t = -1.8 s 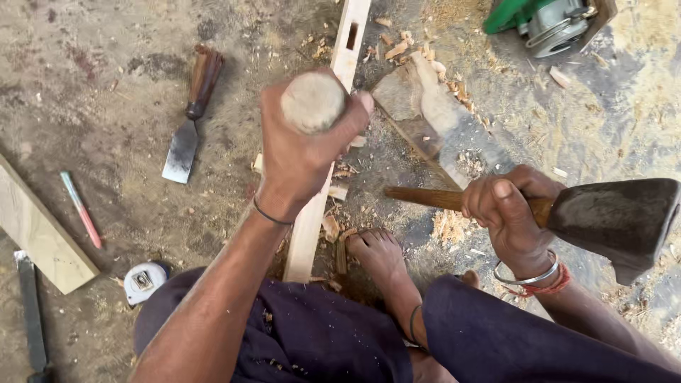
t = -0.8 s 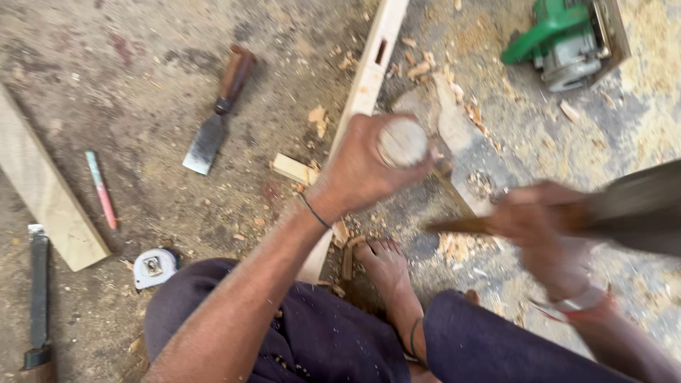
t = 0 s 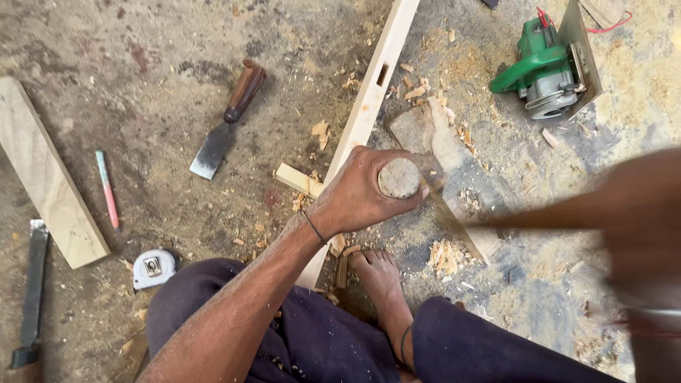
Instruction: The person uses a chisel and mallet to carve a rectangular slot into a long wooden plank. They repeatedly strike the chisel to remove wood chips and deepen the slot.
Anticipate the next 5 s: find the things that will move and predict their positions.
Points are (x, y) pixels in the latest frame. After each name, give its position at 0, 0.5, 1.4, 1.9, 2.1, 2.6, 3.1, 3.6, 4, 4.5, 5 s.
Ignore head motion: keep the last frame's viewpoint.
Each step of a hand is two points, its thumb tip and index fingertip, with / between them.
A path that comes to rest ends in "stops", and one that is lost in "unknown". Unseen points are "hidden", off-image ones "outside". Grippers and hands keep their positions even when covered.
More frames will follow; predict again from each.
chisel with round wooden handle: (399, 179) (367, 137) (372, 140) (381, 145) (398, 158) (388, 170) (387, 169) (393, 97) (388, 79) (357, 130) (365, 130)
iron-headed mallet with wooden handle: (623, 207) (520, 242) (526, 251) (524, 251) (520, 251) (465, 182) (605, 177) (506, 237) (525, 254) stops
left hand: (415, 198)/(409, 165) (403, 135)/(390, 137) (411, 150)/(394, 157) (428, 161)/(403, 158) (437, 173)/(417, 166) (431, 186)/(412, 154) (410, 190)/(404, 173) (415, 121)/(400, 137) (411, 105)/(395, 97) (396, 125)/(376, 139) (407, 132)/(382, 148)
right hand: (357, 254)/(352, 245) (468, 224)/(467, 248) (485, 222)/(476, 240) (483, 223)/(477, 243) (476, 230)/(471, 248) (466, 221)/(467, 224) (373, 252)/(369, 239) (456, 227)/(458, 238) (488, 232)/(484, 254) (488, 229)/(481, 248) (488, 226)/(482, 247)

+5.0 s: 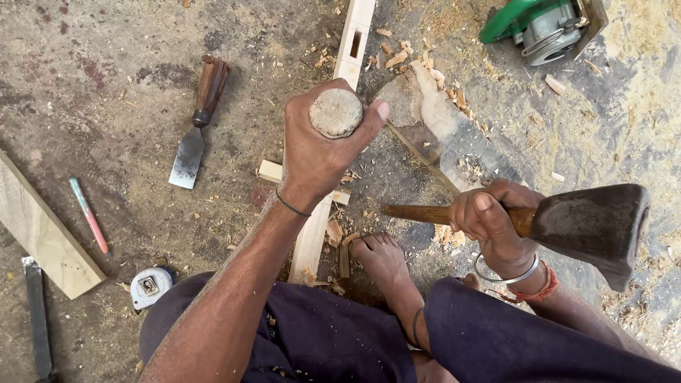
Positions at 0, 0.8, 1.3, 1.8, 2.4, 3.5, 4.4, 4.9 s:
chisel with round wooden handle: (335, 114) (371, 139) (372, 152) (358, 97) (380, 89) (407, 137) (378, 145) (364, 162)
iron-headed mallet with wooden handle: (532, 221) (610, 139) (678, 97) (508, 198) (538, 208) (540, 210) (462, 151) (438, 158)
left hand: (382, 109)/(358, 130) (402, 148)/(386, 138) (396, 160)/(392, 151) (403, 112)/(381, 95) (409, 89)/(397, 96) (434, 145)/(420, 135) (419, 173)/(411, 146) (404, 179)/(406, 137)
right hand: (487, 199)/(484, 223) (521, 167)/(526, 189) (366, 243)/(359, 236) (454, 195)/(456, 207) (490, 187)/(490, 211) (492, 188)/(488, 212) (449, 187)/(451, 192) (430, 196)/(427, 177)

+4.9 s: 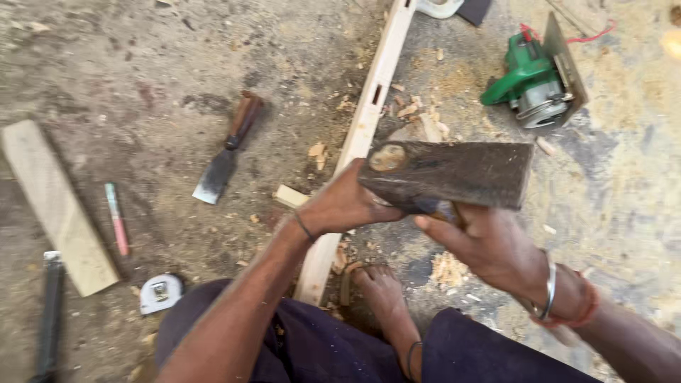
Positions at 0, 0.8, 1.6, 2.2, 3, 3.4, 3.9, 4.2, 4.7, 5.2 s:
chisel with round wooden handle: (377, 198) (387, 108) (343, 138) (364, 145) (408, 176) (390, 181) (376, 201) (386, 181) (388, 116) (386, 186)
iron-headed mallet with wooden handle: (441, 202) (491, 254) (519, 253) (520, 250) (587, 215) (472, 189) (440, 206) (559, 177) (494, 239) (493, 236)
left hand: (411, 216)/(415, 180) (420, 129)/(402, 142) (381, 144)/(369, 146) (400, 146)/(383, 158) (432, 191)/(425, 176) (418, 201)/(412, 183) (410, 211)/(409, 186) (405, 195)/(392, 181) (411, 134)/(401, 139) (404, 187)/(394, 183)
right hand: (432, 236)/(430, 218) (451, 243)/(457, 257) (481, 234)/(479, 253) (485, 232)/(481, 251) (538, 218)/(539, 235) (412, 244)/(408, 241) (429, 227)/(431, 210) (484, 204)/(476, 216) (456, 226)/(461, 238) (459, 220)/(463, 235)

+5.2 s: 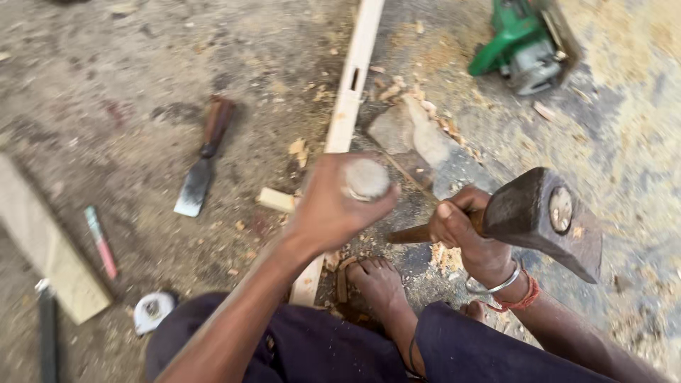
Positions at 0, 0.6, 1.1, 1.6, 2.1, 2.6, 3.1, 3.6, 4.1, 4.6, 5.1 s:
chisel with round wooden handle: (365, 180) (330, 132) (330, 131) (358, 148) (375, 159) (374, 170) (369, 148) (344, 130) (343, 149) (345, 151) (363, 160)
iron-headed mallet with wooden handle: (486, 221) (506, 230) (505, 231) (503, 225) (560, 155) (656, 148) (506, 199) (522, 235) (507, 231) (507, 230) (532, 209)
left hand: (384, 179)/(373, 176) (367, 129)/(352, 144) (372, 130)/(357, 142) (395, 149)/(377, 151) (401, 173)/(394, 164) (406, 193)/(394, 170) (402, 160)/(386, 164) (388, 147)/(373, 149) (382, 151)/(364, 162) (386, 153)/(370, 161) (398, 169)/(384, 169)
right hand: (448, 208)/(455, 222) (463, 209)/(467, 229) (464, 212)/(466, 231) (464, 222)/(464, 235) (499, 201)/(486, 204) (360, 266)/(353, 256) (445, 212)/(447, 222) (473, 218)/(474, 244) (458, 213)/(459, 238) (461, 214)/(459, 238) (483, 209)/(483, 228)

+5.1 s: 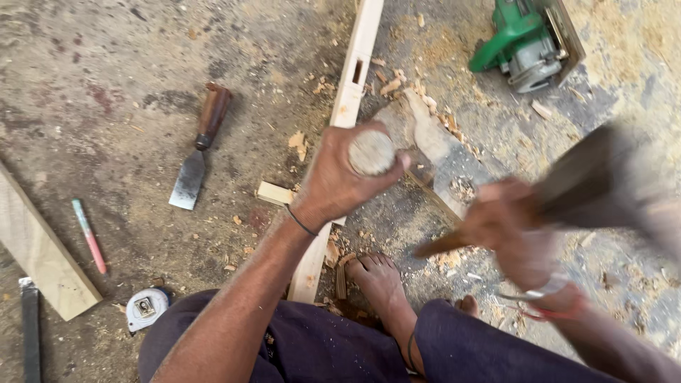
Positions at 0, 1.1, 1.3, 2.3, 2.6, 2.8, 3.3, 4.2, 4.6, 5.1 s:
chisel with round wooden handle: (370, 153) (366, 175) (369, 171) (364, 130) (313, 110) (294, 136) (322, 137) (372, 140) (380, 164) (382, 173)
iron-headed mallet with wooden handle: (537, 205) (443, 167) (627, 159) (512, 246) (512, 248) (514, 247) (508, 244) (509, 244) (618, 189) (663, 165)
left hand: (406, 163)/(391, 163) (395, 192)/(382, 165) (396, 181)/(388, 170) (393, 141)/(385, 144) (385, 126)/(370, 112) (336, 124)/(325, 123) (368, 131)/(349, 151) (424, 169)/(403, 162) (416, 190)/(396, 165) (410, 201)/(405, 179)
right hand: (487, 205)/(487, 224) (430, 193)/(447, 208) (526, 166)/(490, 173) (464, 222)/(461, 243) (466, 224)/(462, 243) (468, 223)/(467, 247) (461, 221)/(461, 241) (466, 232)/(466, 250) (524, 206)/(519, 216) (358, 268)/(352, 261)

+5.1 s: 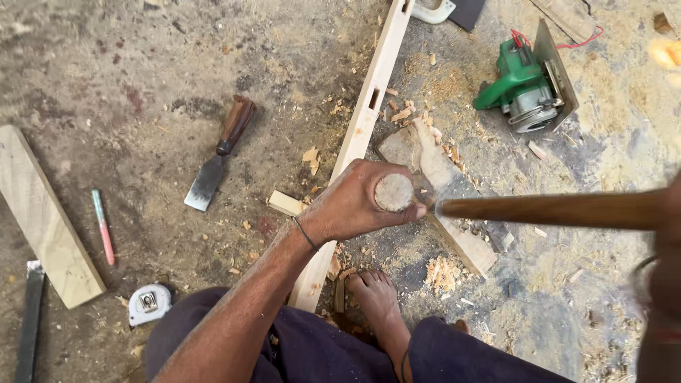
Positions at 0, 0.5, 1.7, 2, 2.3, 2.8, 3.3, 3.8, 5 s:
chisel with round wooden handle: (394, 193) (386, 193) (379, 154) (348, 160) (357, 161) (364, 167) (365, 167) (393, 180) (376, 203)
iron-headed mallet with wooden handle: (644, 211) (640, 222) (520, 277) (522, 271) (520, 271) (517, 277) (515, 279) (509, 271) (500, 185)
left hand: (419, 221)/(414, 200) (410, 222)/(403, 200) (405, 175)/(380, 164) (384, 162)/(371, 173) (395, 165)/(381, 173) (404, 171)/(392, 174) (407, 175)/(394, 179) (423, 196)/(415, 190) (406, 224)/(394, 215)
right hand: (356, 285)/(350, 277) (358, 278)/(352, 272) (478, 249)/(474, 273) (479, 248)/(468, 264) (478, 248)/(469, 264) (358, 284)/(353, 278) (356, 297)/(349, 286) (354, 298)/(351, 287) (466, 209)/(472, 206)

